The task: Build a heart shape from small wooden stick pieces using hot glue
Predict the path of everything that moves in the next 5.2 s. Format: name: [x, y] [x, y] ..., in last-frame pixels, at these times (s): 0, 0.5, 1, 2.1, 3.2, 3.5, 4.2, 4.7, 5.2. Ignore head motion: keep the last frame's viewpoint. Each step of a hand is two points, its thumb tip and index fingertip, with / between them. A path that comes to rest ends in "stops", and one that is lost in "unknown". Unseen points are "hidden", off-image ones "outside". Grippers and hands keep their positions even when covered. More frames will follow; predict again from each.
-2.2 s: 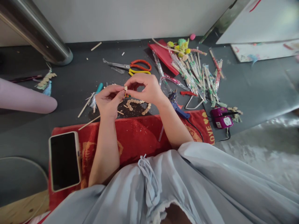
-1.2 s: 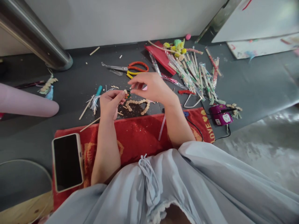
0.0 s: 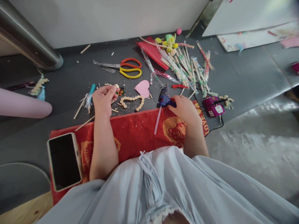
blue hot glue gun: [164, 100] [171, 93] [167, 83] [156, 80] [148, 88] stops
small cluster of glued wooden stick pieces: [117, 86] [117, 86] [117, 86] [116, 86] [121, 89] stops
left hand: [116, 86]/[116, 89] [116, 86]/[115, 88] [117, 85]/[115, 88] [118, 84]/[115, 89] [122, 88]/[119, 91] [124, 89]/[120, 91] stops
right hand: [169, 105]/[170, 101] [173, 102]/[172, 95] [167, 94]/[163, 95] [154, 89]/[151, 95] [148, 97]/[146, 103] [148, 97]/[147, 105] stops

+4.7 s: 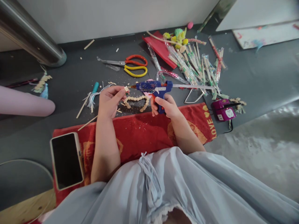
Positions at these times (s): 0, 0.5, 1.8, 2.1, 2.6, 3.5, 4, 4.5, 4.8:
blue hot glue gun: [156, 88] [155, 88] [155, 88] [156, 88] [155, 89] [170, 101] [168, 105] stops
small cluster of glued wooden stick pieces: [127, 89] [127, 89] [127, 89] [127, 89] [126, 88] [113, 82] [103, 80] [85, 81] [70, 82]
left hand: [128, 88]/[124, 90] [128, 89]/[125, 91] [128, 89]/[125, 91] [128, 89]/[125, 91] [127, 88]/[124, 90] [113, 80]/[112, 85] [102, 79]/[103, 83] [82, 79]/[84, 84] [69, 86]/[70, 87]
right hand: [155, 98]/[155, 106] [155, 99]/[154, 106] [154, 99]/[155, 107] [155, 98]/[155, 107] [155, 100]/[153, 105] [177, 109]/[175, 101] [162, 92]/[159, 95] [128, 95]/[127, 98] [120, 97]/[120, 100]

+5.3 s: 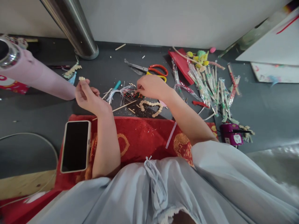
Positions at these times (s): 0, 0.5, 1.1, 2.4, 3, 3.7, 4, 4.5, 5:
small cluster of glued wooden stick pieces: [82, 78] [91, 78] [108, 77] [143, 88] [143, 89] [142, 87] [145, 89] [144, 89] [145, 93]
tiny cut wooden stick piece: hidden hidden [129, 84] [144, 88] [144, 89] [144, 87] [146, 89] [145, 89] hidden
left hand: [80, 81]/[84, 82] [89, 77]/[92, 81] [107, 77]/[109, 80] [144, 86]/[139, 92] [145, 89]/[139, 93] [143, 90]/[141, 89] [143, 92]/[142, 89] [145, 88]/[142, 91] [146, 95]/[140, 96]
right hand: [140, 89]/[139, 90] [137, 80]/[134, 82] [132, 82]/[131, 84] [145, 86]/[146, 89] [144, 87]/[144, 92] [145, 88]/[144, 89] [147, 90]/[146, 92] [150, 88]/[149, 90] [148, 91]/[146, 94]

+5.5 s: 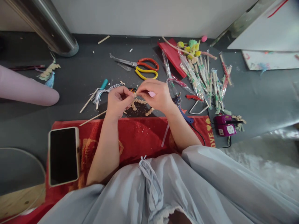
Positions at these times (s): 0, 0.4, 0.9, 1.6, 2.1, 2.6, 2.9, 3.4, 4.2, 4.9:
small cluster of glued wooden stick pieces: [135, 95] [136, 94] [139, 97] [141, 92] [140, 89] [142, 90] [146, 87] [144, 89] [140, 91] [137, 94]
left hand: [135, 96]/[130, 97] [139, 96]/[130, 97] [141, 98]/[134, 100] [143, 102]/[140, 103] [105, 77]/[104, 84] unknown
right hand: [140, 91]/[136, 96] [136, 93]/[135, 93] [138, 98]/[136, 97] [141, 92]/[139, 92] [140, 90]/[140, 91] [142, 90]/[142, 91] [146, 88]/[146, 89] [144, 90]/[143, 91] [140, 90]/[139, 92] [138, 92]/[139, 96]

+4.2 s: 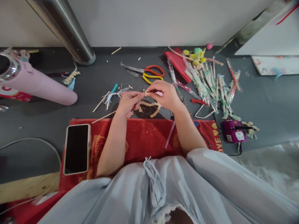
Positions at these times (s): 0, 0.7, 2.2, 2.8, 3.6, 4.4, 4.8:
blue hot glue gun: [183, 101] [183, 101] [183, 101] [186, 113] [214, 103] [176, 99] [175, 99]
small cluster of glued wooden stick pieces: [146, 94] [143, 97] [139, 91] [140, 90] [140, 91] [143, 94] [143, 95]
left hand: [149, 94]/[145, 97] [145, 99]/[140, 100] [141, 91]/[137, 95] [142, 91]/[138, 94] [142, 91]/[139, 94] [143, 95]/[139, 97] [144, 96]/[139, 97]
right hand: [146, 93]/[145, 94] [145, 95]/[145, 98] [187, 105]/[188, 105] [183, 118]/[185, 114] [195, 105]/[185, 107] [170, 105]/[162, 112] [171, 105]/[164, 114]

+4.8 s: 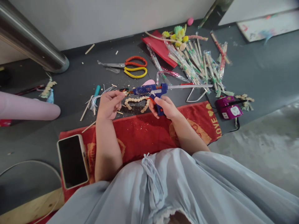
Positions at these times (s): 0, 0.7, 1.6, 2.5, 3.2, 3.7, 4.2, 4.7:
blue hot glue gun: [152, 91] [153, 91] [163, 88] [169, 99] [168, 93] [167, 89] stops
small cluster of glued wooden stick pieces: [126, 93] [125, 93] [124, 92] [101, 83] [91, 84] [91, 85] [93, 85] [105, 85]
tiny cut wooden stick piece: hidden hidden hidden hidden hidden hidden [113, 86] [122, 85]
left hand: [127, 94]/[122, 97] [127, 93]/[122, 96] [127, 91]/[121, 96] [100, 84]/[102, 87] [91, 83]/[94, 87] [90, 82]/[94, 88] [91, 82]/[95, 88] [106, 83]/[105, 91]
right hand: [154, 98]/[152, 108] [155, 98]/[152, 107] [158, 97]/[158, 100] [178, 99]/[177, 92] [131, 84]/[129, 87] [112, 84]/[114, 84] [116, 84]/[115, 85] [120, 88]/[120, 82]

